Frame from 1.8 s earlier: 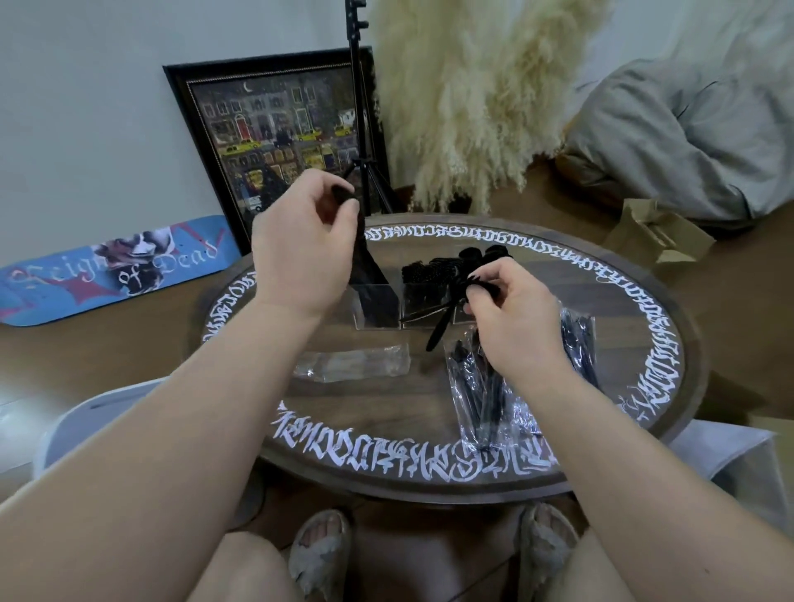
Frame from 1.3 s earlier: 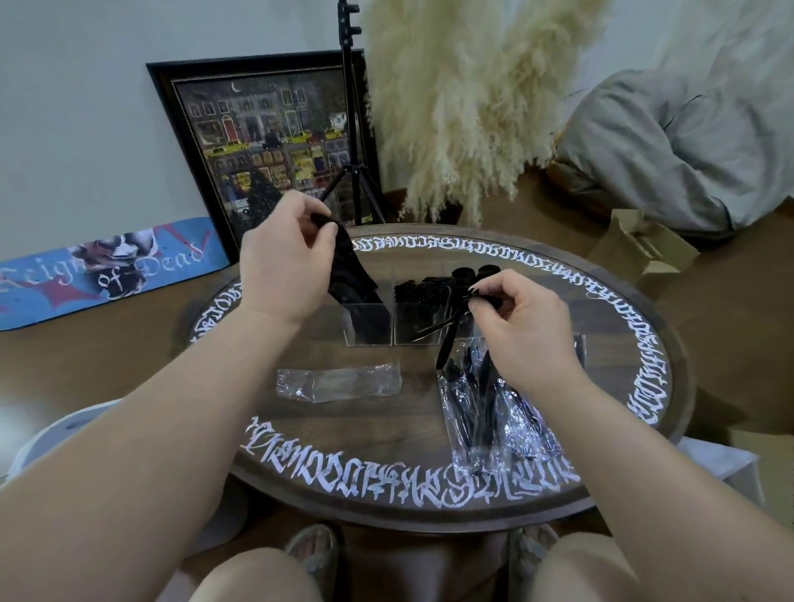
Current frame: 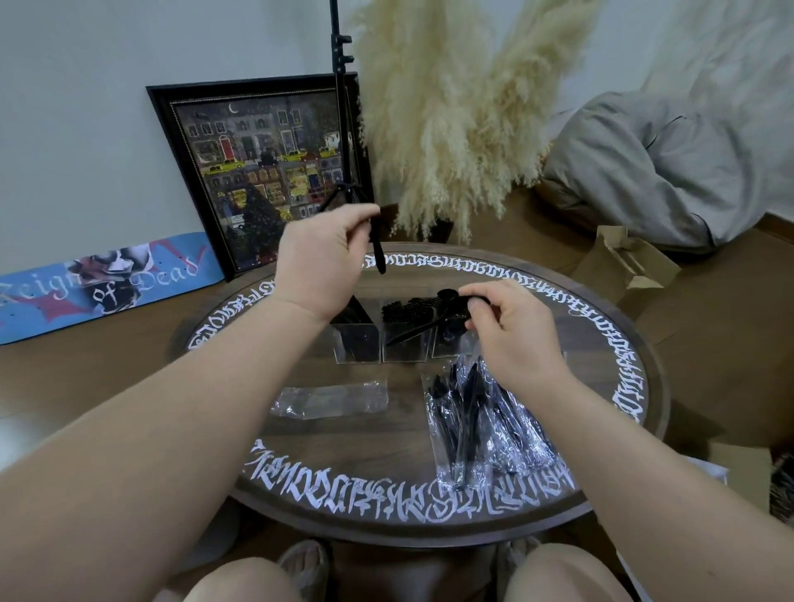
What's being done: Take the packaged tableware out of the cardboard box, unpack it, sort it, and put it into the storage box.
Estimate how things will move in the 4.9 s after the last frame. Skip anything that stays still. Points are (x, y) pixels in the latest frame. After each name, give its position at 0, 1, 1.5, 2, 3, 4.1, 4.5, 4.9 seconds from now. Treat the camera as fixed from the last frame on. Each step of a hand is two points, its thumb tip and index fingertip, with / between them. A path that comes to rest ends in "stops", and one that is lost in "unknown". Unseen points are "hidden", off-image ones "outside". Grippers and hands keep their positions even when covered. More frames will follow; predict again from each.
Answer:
black plastic spoon: (431, 325) (488, 267) (474, 294) hidden hidden hidden hidden hidden
clear plastic cutlery wrapper: (445, 425) (445, 425) (445, 425) (445, 425) (408, 405) (378, 395) stops
black plastic knife: hidden hidden hidden hidden (413, 414) (380, 400) stops
left hand: (364, 219)/(375, 201) (449, 307)/(445, 278) (448, 307)/(445, 279) (446, 371)/(449, 345) (390, 397)/(387, 400) (360, 383)/(352, 394) (355, 380)/(347, 391) (352, 380)/(345, 389)
right hand: (475, 297)/(454, 291) (509, 249)/(501, 243) (501, 298)/(470, 275) (503, 371)/(501, 369) (438, 388)/(431, 384) (412, 400)/(415, 402) (427, 384)/(429, 384) (414, 384)/(402, 382)

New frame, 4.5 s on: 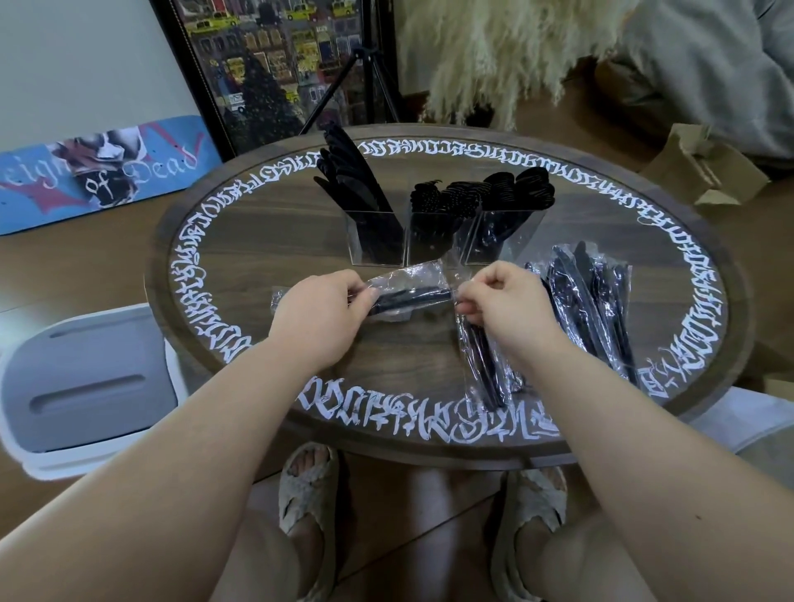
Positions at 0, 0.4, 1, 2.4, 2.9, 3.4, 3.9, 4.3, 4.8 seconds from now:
clear plastic cutlery wrapper: (399, 295) (397, 296) (401, 301) (345, 271) (348, 282) (390, 279) (360, 263) stops
black plastic knife: (404, 299) (403, 304) (406, 307) (418, 273) (437, 280) (505, 265) (438, 291) (451, 320) (431, 320)
black plastic spoon: hidden hidden hidden hidden hidden hidden hidden (454, 324) (440, 309)
left hand: (374, 281)/(364, 295) (370, 282)/(362, 293) (379, 285)/(371, 291) (291, 269)/(274, 245) (385, 327)/(371, 281) (403, 288)/(380, 264) (408, 255)/(410, 260) (435, 276)/(437, 275) (411, 283)/(435, 268)
right hand: (462, 292)/(465, 291) (446, 291)/(432, 288) (447, 294)/(435, 294) (479, 271)/(472, 268) (492, 274)/(482, 271) (573, 278)/(570, 275) (496, 322)/(494, 322) (447, 291)/(422, 268) (435, 280)/(432, 279)

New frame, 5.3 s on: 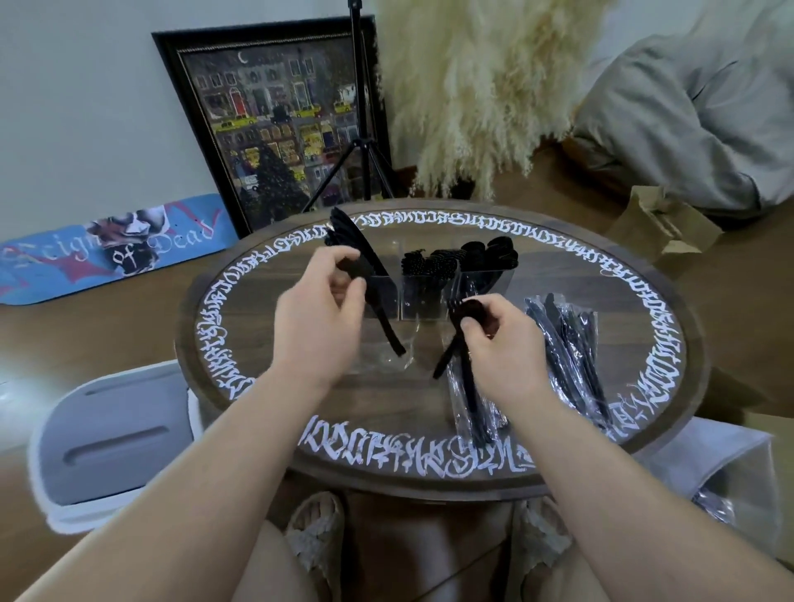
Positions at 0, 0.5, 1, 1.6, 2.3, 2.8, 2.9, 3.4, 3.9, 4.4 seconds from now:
black plastic knife: (378, 313) (365, 237) (363, 243) hidden hidden hidden hidden hidden hidden hidden
black plastic fork: (466, 362) (447, 336) (452, 342) (411, 275) (448, 247) hidden hidden hidden hidden hidden
black plastic spoon: (454, 343) (444, 309) (446, 310) (445, 323) (506, 303) (569, 177) (557, 173) (501, 230) (498, 249) hidden
left hand: (359, 278)/(359, 254) (350, 198)/(358, 185) (378, 255)/(374, 242) (401, 228)/(410, 219) (448, 220)/(452, 212) (483, 273)/(469, 222) (482, 272)/(470, 229) (483, 260)/(473, 229) (482, 270)/(472, 236) (477, 276)/(461, 230)
right hand: (466, 317)/(457, 309) (460, 293)/(453, 291) (464, 291)/(461, 286) (463, 287)/(447, 282) (532, 271)/(518, 257) (626, 144)/(617, 139) (601, 142)/(594, 139) (524, 216)/(509, 214) (523, 239)/(501, 234) (543, 253)/(528, 219)

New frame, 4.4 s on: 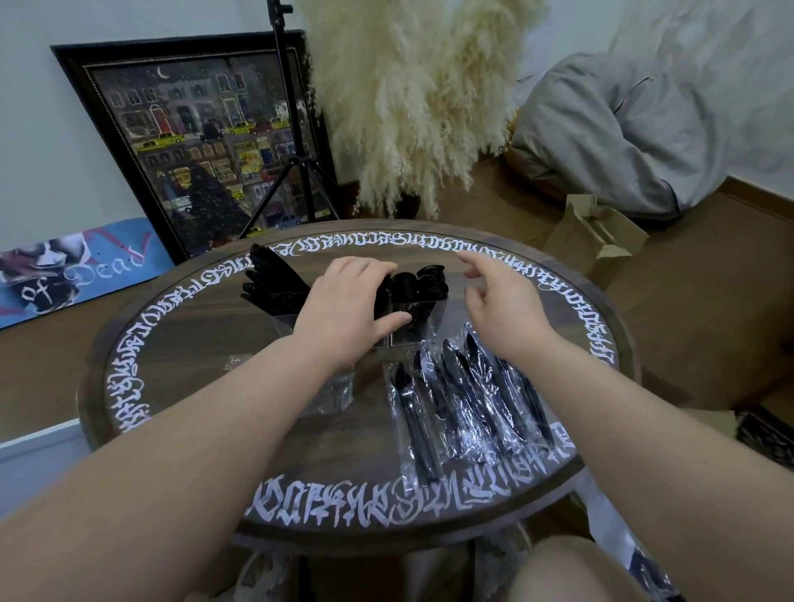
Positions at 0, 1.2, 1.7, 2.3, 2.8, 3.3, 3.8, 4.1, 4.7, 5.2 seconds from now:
clear plastic cutlery wrapper: (414, 422) (417, 417) (385, 407) (367, 405) (331, 415) (313, 423) (317, 417) stops
black plastic knife: hidden hidden (395, 408) (374, 404) (336, 414) (318, 423) (322, 417) (318, 416) (317, 410) (324, 412)
left hand: (409, 310)/(391, 261) (368, 410)/(370, 372) (366, 407)/(355, 354) (346, 401)/(355, 380) (324, 416)/(319, 409) (305, 418)/(286, 426) (313, 408)/(295, 411) (308, 405)/(284, 419) (304, 400)/(283, 418) (312, 406)/(290, 421)
right hand: (474, 282)/(457, 248) (427, 419)/(440, 425) (423, 410)/(425, 411) (402, 396)/(402, 402) (353, 401)/(340, 391) (347, 393)/(333, 380) (337, 404)/(340, 395) (337, 422)/(340, 411) (364, 379)/(359, 384) (348, 392)/(350, 398)

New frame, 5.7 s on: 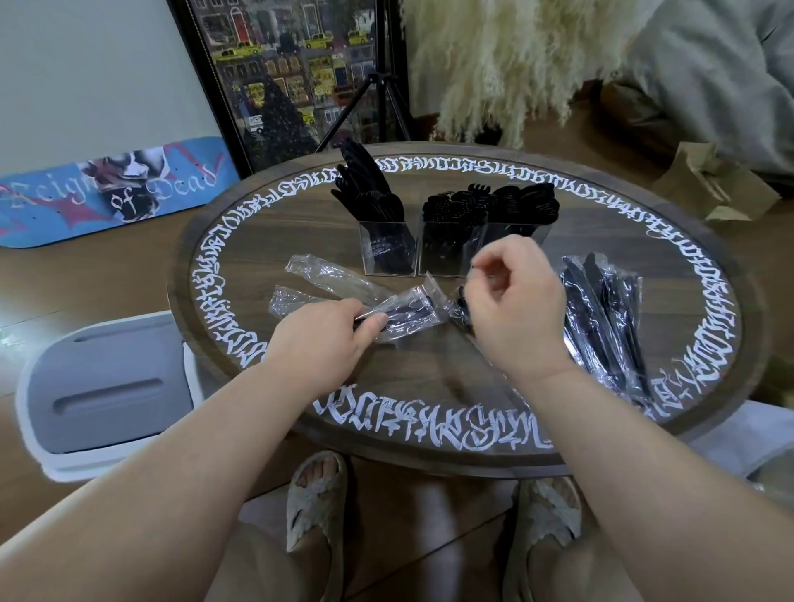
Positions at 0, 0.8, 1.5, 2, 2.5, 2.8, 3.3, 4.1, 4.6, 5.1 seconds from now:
clear plastic cutlery wrapper: (395, 315) (401, 329) (379, 304) (357, 307) (382, 317) (374, 326) stops
black plastic knife: (397, 318) (408, 328) (398, 301) (432, 299) (469, 287) (460, 283) (444, 304) (452, 322) (397, 315) (401, 125)
black plastic fork: hidden hidden hidden hidden hidden hidden hidden (456, 339) (491, 326) (497, 295)
black plastic spoon: hidden hidden hidden hidden hidden hidden hidden (458, 318) (483, 307) (493, 280)
left hand: (383, 306)/(359, 326) (398, 322)/(378, 326) (324, 292)/(329, 283) (301, 292)/(296, 267) (385, 340)/(388, 307) (415, 281)/(407, 294) (438, 268)/(430, 276) (451, 286)/(471, 274) (388, 260)/(415, 245) (376, 68)/(394, 80)
right hand: (481, 271)/(473, 267) (438, 311)/(428, 311) (461, 299)/(450, 296) (485, 295)/(475, 295) (531, 282)/(524, 281) (521, 294)/(518, 290) (473, 323)/(473, 312) (456, 292)/(454, 289) (499, 271)/(495, 274) (530, 239)/(519, 234)

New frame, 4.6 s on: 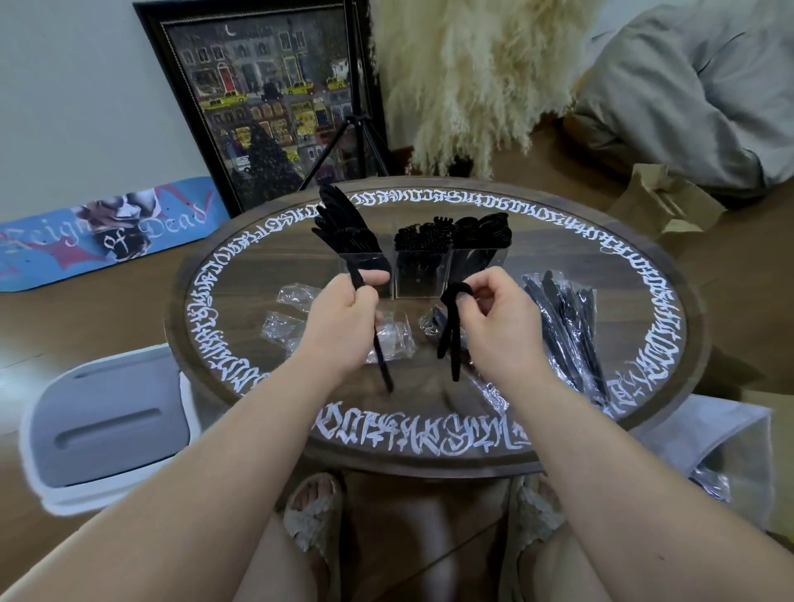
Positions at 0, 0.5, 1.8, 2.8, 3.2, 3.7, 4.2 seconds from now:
black plastic knife: (373, 335) (363, 178) hidden hidden hidden hidden hidden
black plastic fork: (455, 340) (454, 313) (422, 256) (419, 254) (417, 180) (434, 229) hidden
black plastic spoon: (448, 324) (450, 300) (458, 296) (490, 259) (514, 247) (530, 139) (478, 218)
left hand: (363, 287)/(386, 272) (339, 136)/(355, 143) (425, 200)/(435, 197) (435, 180)/(436, 170) (410, 146)/(406, 150) (443, 224)/(430, 211) (441, 228)/(430, 211)
right hand: (460, 291)/(455, 294) (478, 264)/(467, 260) (466, 256)/(472, 261) (504, 216)/(500, 203) (537, 205)/(534, 199) (581, 89)/(570, 81) (493, 205)/(469, 200)

